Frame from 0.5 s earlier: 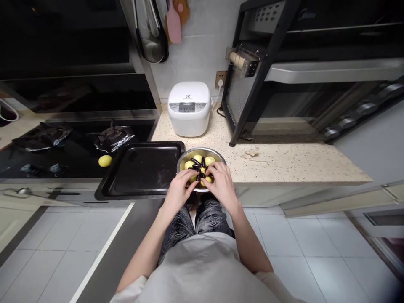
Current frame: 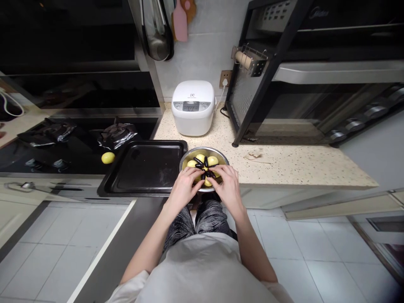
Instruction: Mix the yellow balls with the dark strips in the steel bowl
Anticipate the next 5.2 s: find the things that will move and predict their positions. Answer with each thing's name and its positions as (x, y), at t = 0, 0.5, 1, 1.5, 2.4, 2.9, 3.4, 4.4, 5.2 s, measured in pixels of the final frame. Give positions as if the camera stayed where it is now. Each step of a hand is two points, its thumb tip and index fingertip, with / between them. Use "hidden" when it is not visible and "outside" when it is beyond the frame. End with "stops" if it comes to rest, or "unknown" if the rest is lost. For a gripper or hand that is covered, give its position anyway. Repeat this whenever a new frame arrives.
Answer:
bunch of dark strips: (205, 169) (205, 169) (204, 170) (204, 170) (204, 170) (206, 170) (206, 167) (120, 176) (115, 182)
left hand: (204, 180)/(206, 173) (203, 181)/(205, 171) (185, 178)/(186, 167) (187, 181)/(188, 166) (202, 179)/(204, 162) (202, 169)/(205, 167) (201, 169)/(205, 165) (123, 180)/(119, 171) (171, 172)/(173, 163)
right hand: (209, 177)/(209, 173) (216, 176)/(214, 176) (224, 175)/(220, 176) (222, 175)/(218, 174) (209, 178)/(207, 168) (210, 177)/(204, 170) (215, 173)/(210, 165) (129, 172)/(119, 170) (208, 166)/(209, 160)

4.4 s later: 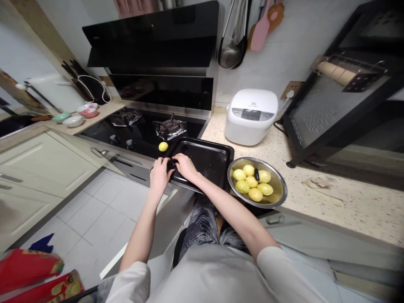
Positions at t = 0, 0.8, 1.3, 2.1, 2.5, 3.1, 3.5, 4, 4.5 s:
left hand: (171, 169)/(170, 161) (220, 175)/(224, 167) (240, 188)/(248, 178) (169, 163)/(170, 158) (219, 192)/(221, 187) (181, 163)/(183, 162) (176, 161)/(178, 159) (192, 156)/(196, 147) (186, 149)/(191, 149)
right hand: (176, 163)/(169, 160) (257, 180)/(258, 174) (243, 181)/(243, 185) (215, 153)/(218, 149) (213, 154)/(217, 149) (192, 150)/(193, 144) (185, 149)/(187, 143) (202, 149)/(205, 144) (203, 153)/(203, 149)

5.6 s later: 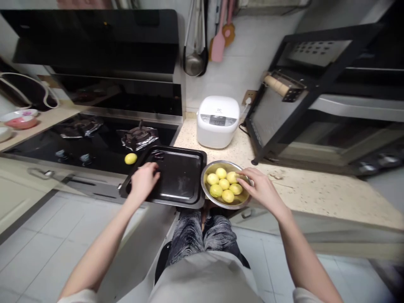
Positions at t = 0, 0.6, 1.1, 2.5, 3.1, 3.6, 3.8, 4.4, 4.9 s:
steel bowl: (226, 184) (226, 180) (191, 163) (179, 156) (229, 162) (230, 185) stops
yellow lemon: (235, 189) (238, 183) hidden hidden (174, 172) (173, 172) (173, 171) (225, 191) (227, 184)
yellow lemon: (228, 196) (229, 191) hidden (193, 179) stops
yellow lemon: (216, 191) (217, 188) hidden hidden (183, 180) (189, 182) stops
yellow lemon: (232, 178) (233, 171) (194, 153) hidden (184, 166) stops
small yellow lemon: (224, 183) (225, 180) (194, 164) hidden (193, 160) stops
yellow lemon: (213, 178) (212, 177) hidden hidden (174, 153) stops
yellow lemon: (221, 173) (222, 170) hidden hidden (184, 154) stops
left hand: (158, 173)/(159, 170) (192, 178)/(193, 165) (202, 171)/(189, 149) (184, 168)/(165, 155) (182, 176)/(176, 163) (182, 180)/(185, 173) (182, 181)/(185, 174) (226, 198)/(228, 187) (197, 183)/(203, 175)
right hand: (238, 177)/(235, 175) (244, 182)/(243, 185) (203, 163)/(204, 149) (189, 165)/(175, 152) (248, 169)/(242, 166) (249, 188)/(246, 190) (251, 185)/(246, 185) (224, 194)/(223, 182) (227, 189)/(224, 179)

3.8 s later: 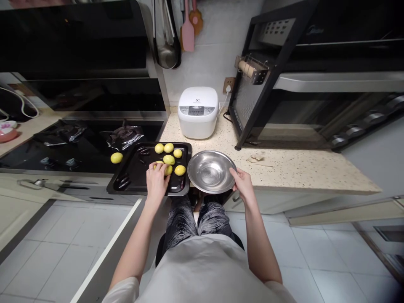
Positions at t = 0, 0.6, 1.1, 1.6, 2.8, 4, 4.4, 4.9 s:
yellow lemon: (158, 166) (205, 176) (211, 172) (212, 172) (212, 173) (212, 174) (212, 174) (217, 179)
yellow lemon: (180, 170) (180, 170) (181, 170) (184, 163) (207, 166) stops
yellow lemon: (167, 170) (167, 170) (167, 170) (167, 170) (166, 171) (202, 173) (205, 179) (205, 179)
left hand: (168, 174)/(170, 167) (205, 182)/(206, 172) (182, 174)/(187, 166) (187, 168)/(189, 158) (169, 175)/(167, 165) (200, 177)/(202, 168) (178, 165)/(179, 155) (179, 165)/(179, 157)
right hand: (231, 169)/(228, 170) (203, 179)/(203, 169) (211, 176)/(207, 167) (212, 176)/(208, 167) (214, 177)/(211, 167) (215, 177)/(212, 171) (215, 177)/(212, 171) (218, 172)/(215, 171)

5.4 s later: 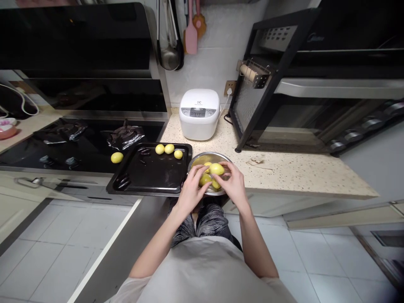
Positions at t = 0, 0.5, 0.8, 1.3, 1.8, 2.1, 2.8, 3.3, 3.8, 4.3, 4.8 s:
small yellow lemon: (179, 154) (179, 154) (179, 154) (179, 154) (201, 169) stops
yellow lemon: (160, 149) (160, 149) (160, 149) (160, 149) (160, 149) (160, 149) (158, 149) (186, 149) (210, 163) stops
left hand: (209, 181)/(211, 169) (200, 183)/(203, 178) (183, 167)/(188, 161) (176, 156)/(183, 154) (201, 173)/(204, 168) (201, 174)/(203, 171) (168, 154)/(171, 147) (190, 156)/(186, 146) (213, 169)/(212, 159) stops
right hand: (214, 174)/(217, 165) (221, 172)/(214, 164) (224, 173)/(217, 165) (223, 180)/(217, 178) (221, 180)/(216, 179) (221, 180)/(216, 179) (244, 176)/(242, 161) (208, 168)/(205, 162) (215, 166)/(208, 160) (216, 167)/(210, 161) (218, 166)/(214, 159)

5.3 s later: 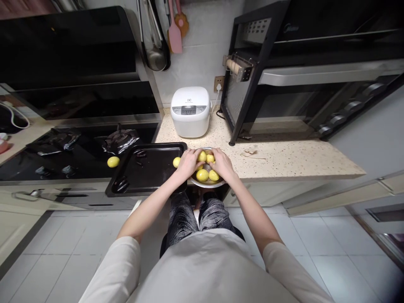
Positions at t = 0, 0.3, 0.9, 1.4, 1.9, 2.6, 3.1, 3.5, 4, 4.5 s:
yellow lemon: (210, 158) (210, 159) (212, 156) (212, 158) (211, 158) (219, 166) stops
small yellow lemon: (196, 167) (196, 167) (196, 167) (196, 167) (196, 167) (200, 174) hidden hidden hidden hidden
yellow lemon: (201, 157) (201, 156) (203, 158) (204, 160) (212, 160) (212, 160) (212, 160) (212, 160) hidden hidden
yellow lemon: (177, 162) (177, 162) (177, 162) (177, 162) (187, 162) (203, 162) (212, 166) stops
left hand: (202, 162)/(202, 151) (201, 163)/(201, 148) (204, 164)/(208, 154) (204, 166)/(209, 156) (191, 164)/(195, 153) (201, 165)/(204, 157) (210, 172)/(215, 165) (208, 172)/(213, 158) (214, 170)/(217, 162) (214, 171)/(218, 161)
right hand: (212, 161)/(209, 155) (212, 162)/(209, 154) (214, 161)/(211, 153) (214, 163)/(209, 153) (216, 167)/(209, 153) (218, 168)/(214, 160) (221, 169)/(212, 163) (226, 170)/(218, 163) (225, 172)/(215, 160) (223, 171)/(214, 165)

